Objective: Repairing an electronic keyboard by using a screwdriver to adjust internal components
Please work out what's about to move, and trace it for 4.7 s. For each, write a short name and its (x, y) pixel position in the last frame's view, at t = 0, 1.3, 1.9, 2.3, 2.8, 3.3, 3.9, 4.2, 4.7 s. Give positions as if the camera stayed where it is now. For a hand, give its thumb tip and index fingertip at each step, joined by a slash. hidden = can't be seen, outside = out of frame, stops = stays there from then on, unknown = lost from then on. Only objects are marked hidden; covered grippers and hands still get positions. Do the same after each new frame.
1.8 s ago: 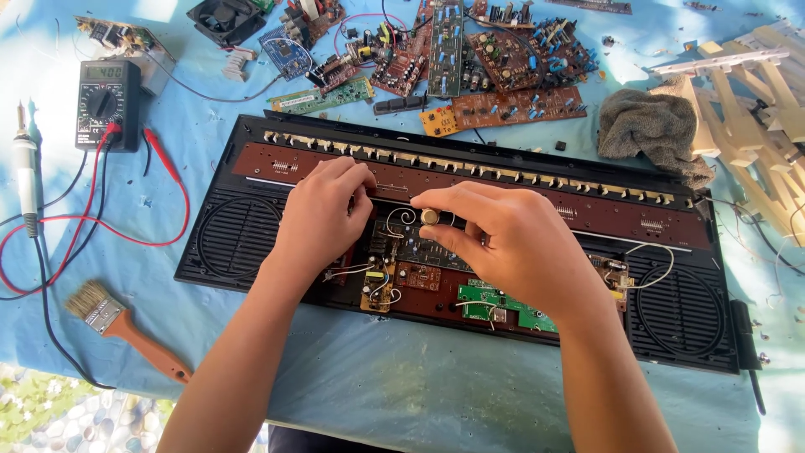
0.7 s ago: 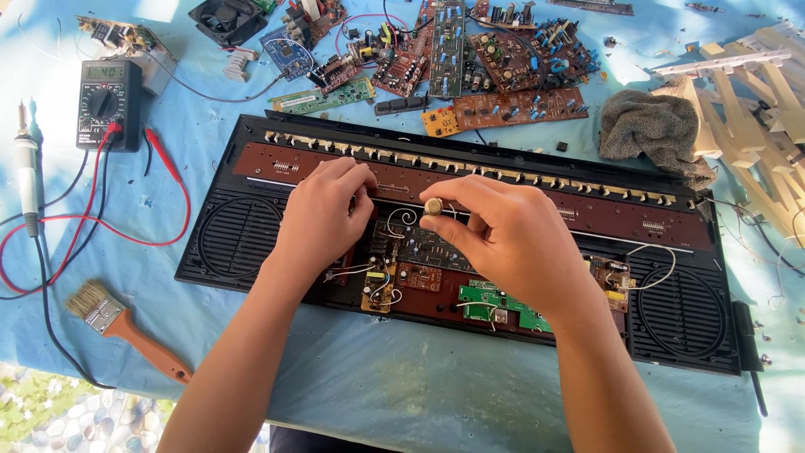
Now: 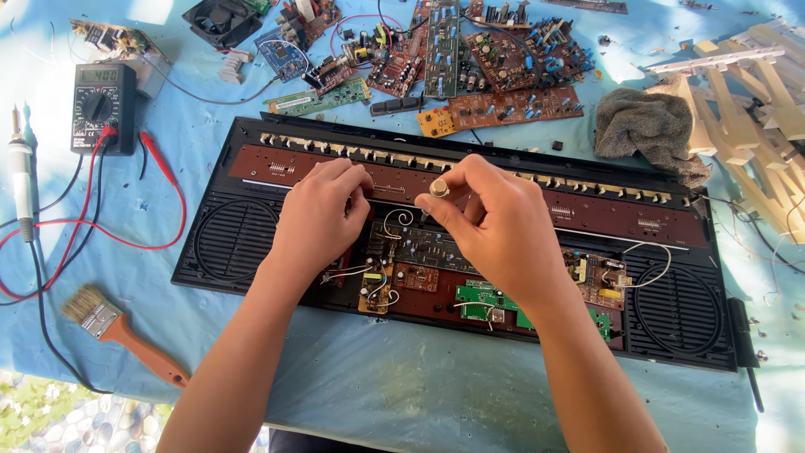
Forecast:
right hand: (420, 203)/(448, 202) (415, 217)/(421, 203) (414, 217)/(419, 204) (419, 213)/(421, 202) (424, 208)/(428, 198) (432, 200)/(436, 199) (415, 220)/(433, 215) stops

